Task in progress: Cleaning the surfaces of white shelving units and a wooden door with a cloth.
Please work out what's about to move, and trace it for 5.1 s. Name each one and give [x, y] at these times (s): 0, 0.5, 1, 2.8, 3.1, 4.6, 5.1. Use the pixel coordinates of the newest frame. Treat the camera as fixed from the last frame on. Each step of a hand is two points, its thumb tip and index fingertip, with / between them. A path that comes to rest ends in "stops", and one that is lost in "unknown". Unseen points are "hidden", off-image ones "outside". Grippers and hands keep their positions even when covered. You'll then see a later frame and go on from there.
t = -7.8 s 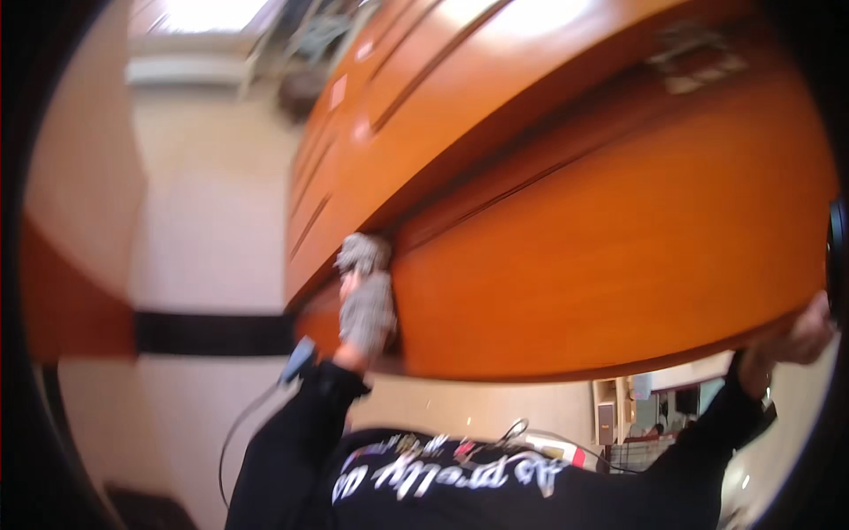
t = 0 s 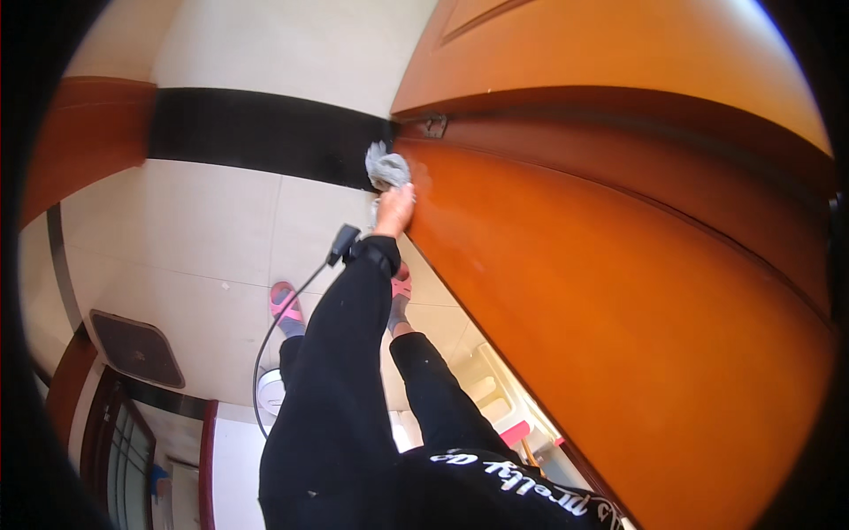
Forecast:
gray cleaning cloth: [387, 170] hidden outside [661, 515] hidden hidden hidden

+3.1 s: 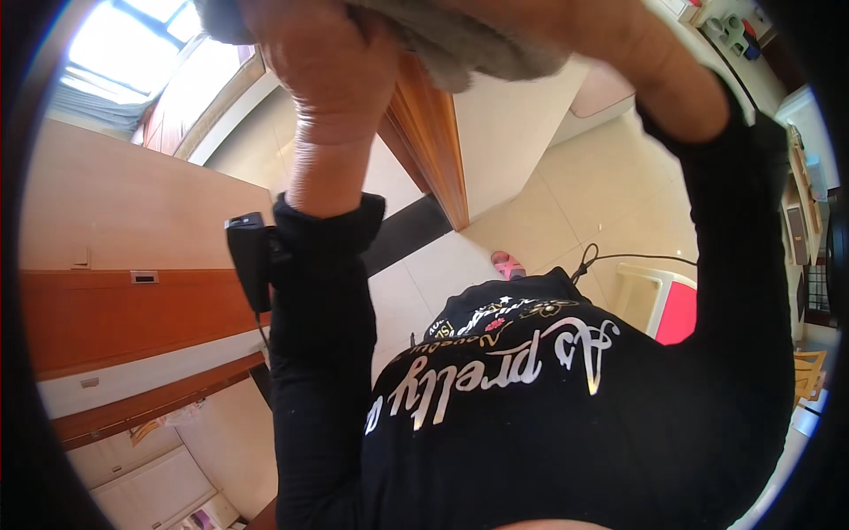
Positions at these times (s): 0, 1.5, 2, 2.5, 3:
gray cleaning cloth: [458, 37] [235, 310] [96, 297] hidden hidden
left hand: outside [191, 355]/[186, 328] [66, 379]/[57, 394] unknown
right hand: outside [222, 281]/[212, 287] [97, 296]/[88, 283] unknown

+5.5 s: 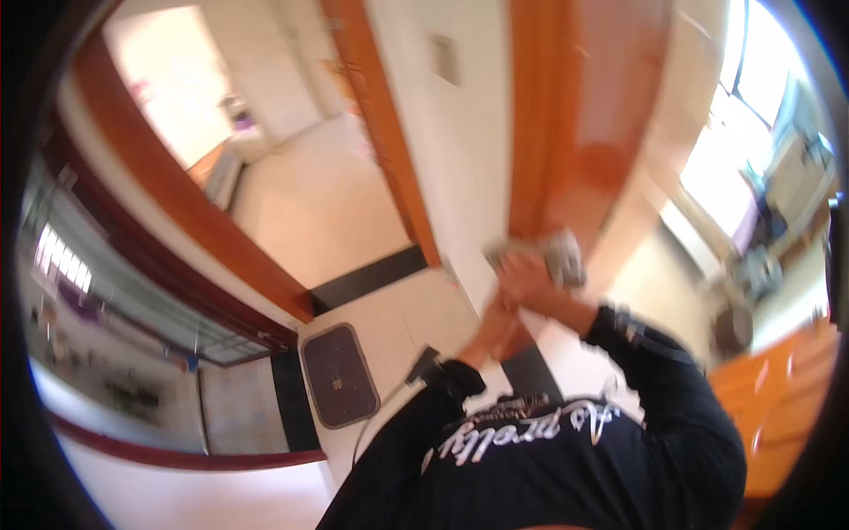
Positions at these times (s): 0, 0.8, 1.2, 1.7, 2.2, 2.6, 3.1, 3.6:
gray cleaning cloth: [544, 257] hidden [567, 256] [659, 63] [586, 302] [550, 376] [508, 442] [347, 428]

